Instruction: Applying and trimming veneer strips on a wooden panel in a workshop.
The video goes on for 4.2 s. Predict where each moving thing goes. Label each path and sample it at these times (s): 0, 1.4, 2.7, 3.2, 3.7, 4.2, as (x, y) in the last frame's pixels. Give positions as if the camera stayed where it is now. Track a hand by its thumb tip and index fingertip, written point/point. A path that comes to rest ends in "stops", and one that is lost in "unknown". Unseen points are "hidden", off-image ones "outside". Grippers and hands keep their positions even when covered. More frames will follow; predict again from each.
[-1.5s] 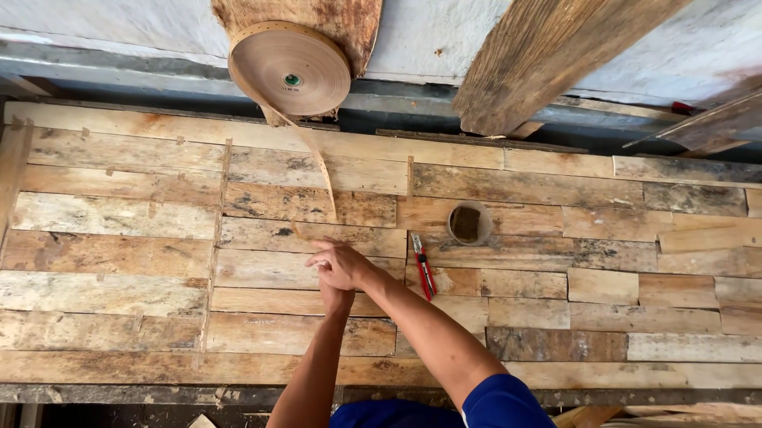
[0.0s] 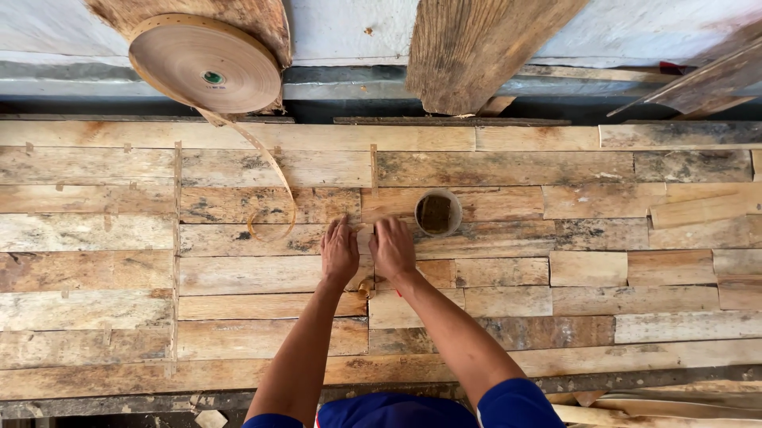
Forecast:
red utility knife: hidden hidden hidden hidden (380, 225) (410, 248)
right hand: (373, 235)/(378, 229) (393, 238)/(382, 219) (389, 233)/(380, 220) (388, 234)/(379, 222) (393, 232)/(387, 227) (406, 261)/(417, 247)

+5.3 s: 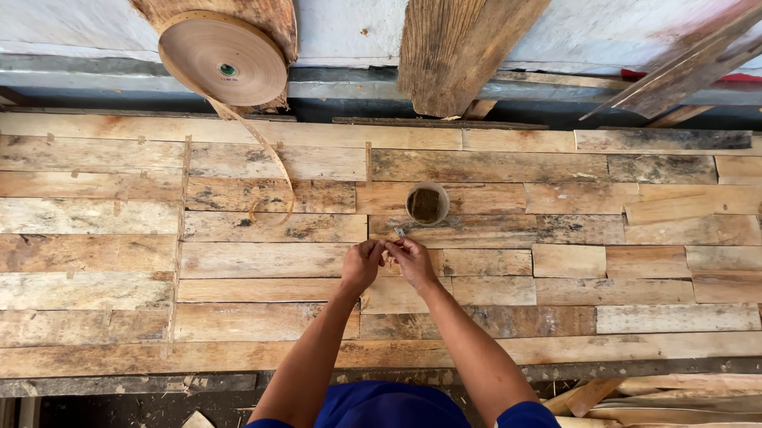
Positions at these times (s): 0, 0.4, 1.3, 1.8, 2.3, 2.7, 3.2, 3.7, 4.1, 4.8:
red utility knife: (402, 238) (416, 263) stops
short curled strip of veneer tape: (385, 256) (404, 234) (420, 205) (423, 202) (423, 201) (422, 203) (405, 222) (394, 233) stops
left hand: (382, 242)/(385, 251) (408, 234)/(406, 243) (420, 205)/(418, 216) (424, 201)/(414, 215) (424, 204)/(417, 217) (420, 207)/(414, 218) (405, 223)/(403, 234) (386, 242)/(386, 251) (387, 245)/(388, 255) (385, 249)/(388, 256)
right hand: (388, 246)/(384, 245) (420, 219)/(423, 210) (422, 199)/(449, 183) (417, 199)/(446, 193) (419, 199)/(449, 193) (418, 201)/(451, 191) (419, 198)/(450, 195) (421, 197)/(447, 197) (429, 195)/(452, 185) (440, 195)/(443, 189)

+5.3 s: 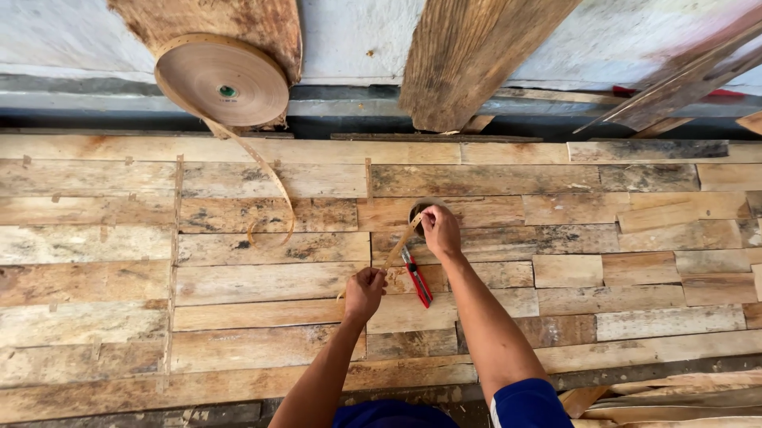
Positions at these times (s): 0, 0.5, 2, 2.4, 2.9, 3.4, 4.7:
short curled strip of veneer tape: (392, 254) (364, 251) (361, 256) stops
left hand: (383, 272)/(385, 277) (363, 274)/(366, 275) (359, 268)/(362, 275) (359, 267)/(360, 274) (348, 240)/(347, 225) (342, 239)/(348, 215) (341, 240)/(351, 208)
right hand: (421, 214)/(425, 214) (375, 197)/(378, 198) (360, 198)/(366, 198) (359, 197)/(364, 198) (358, 198)/(362, 197) (356, 199)/(361, 198) (378, 221)/(362, 197)

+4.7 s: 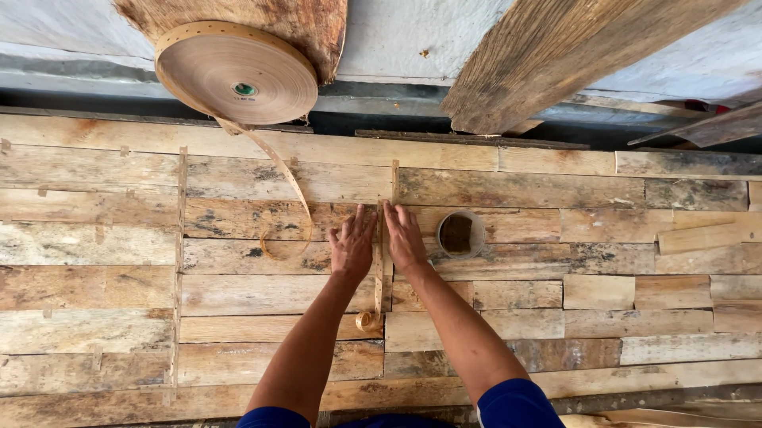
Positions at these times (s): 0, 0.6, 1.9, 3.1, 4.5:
right hand: (402, 227)/(387, 199) (402, 226)/(384, 195) (373, 201)/(395, 207) (380, 206)/(393, 206) (377, 224)/(394, 206)

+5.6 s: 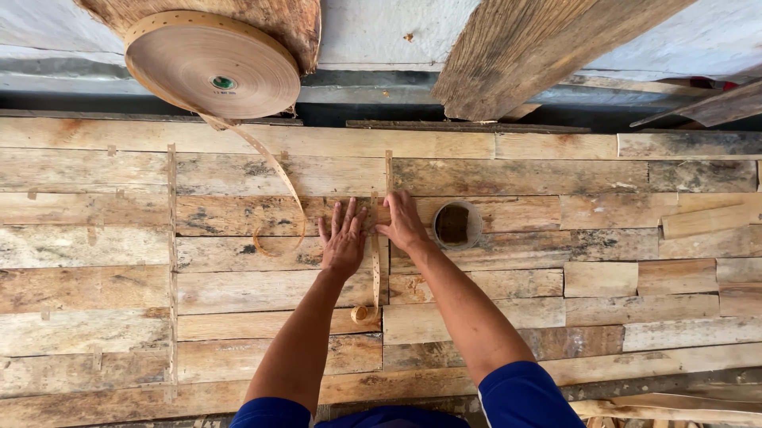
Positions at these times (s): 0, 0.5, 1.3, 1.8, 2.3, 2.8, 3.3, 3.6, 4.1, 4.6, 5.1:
left hand: (364, 232)/(364, 207) (365, 231)/(364, 208) (364, 231)/(364, 207) (364, 230)/(364, 207) (364, 232)/(365, 208) (364, 233)/(365, 210) (366, 232)/(366, 208) (364, 232)/(366, 209) (366, 256)/(363, 254) (376, 253)/(372, 262) (382, 255)/(377, 260)
right hand: (374, 230)/(386, 204) (372, 243)/(382, 207) (372, 243)/(383, 208) (372, 225)/(386, 203) (368, 208)/(389, 205) (370, 198)/(389, 206) (374, 209)/(388, 208) (381, 234)/(387, 217) (382, 269)/(393, 265) (382, 273)/(389, 266) (380, 238)/(385, 236)

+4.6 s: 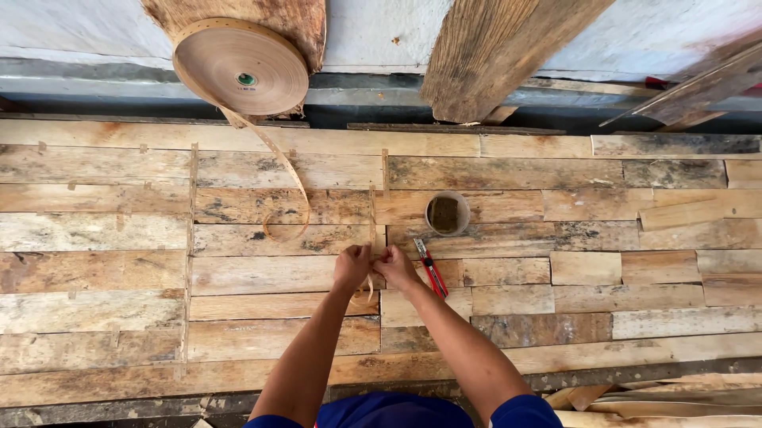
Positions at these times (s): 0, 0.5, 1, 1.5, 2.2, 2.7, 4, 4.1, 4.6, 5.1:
red utility knife: (431, 270) hidden hidden hidden hidden hidden (426, 269) (425, 269) (417, 266) (414, 266)
short curled strip of veneer tape: (371, 262) (370, 246) (370, 244) (368, 242) (350, 287) hidden (332, 293) stops
left hand: (368, 244)/(365, 254) (373, 247)/(369, 252) (372, 249)/(369, 252) (374, 250)/(369, 253) (392, 261)/(386, 263) (357, 248)/(354, 248) (369, 256)/(366, 255) stops
right hand: (374, 262)/(380, 256) (371, 229)/(375, 227) (364, 231)/(374, 227) (363, 234)/(373, 228) (363, 233)/(375, 225) (362, 231)/(375, 223) (421, 272)/(426, 260) (419, 271)/(420, 253) (415, 272)/(416, 250) (414, 273)/(414, 250)

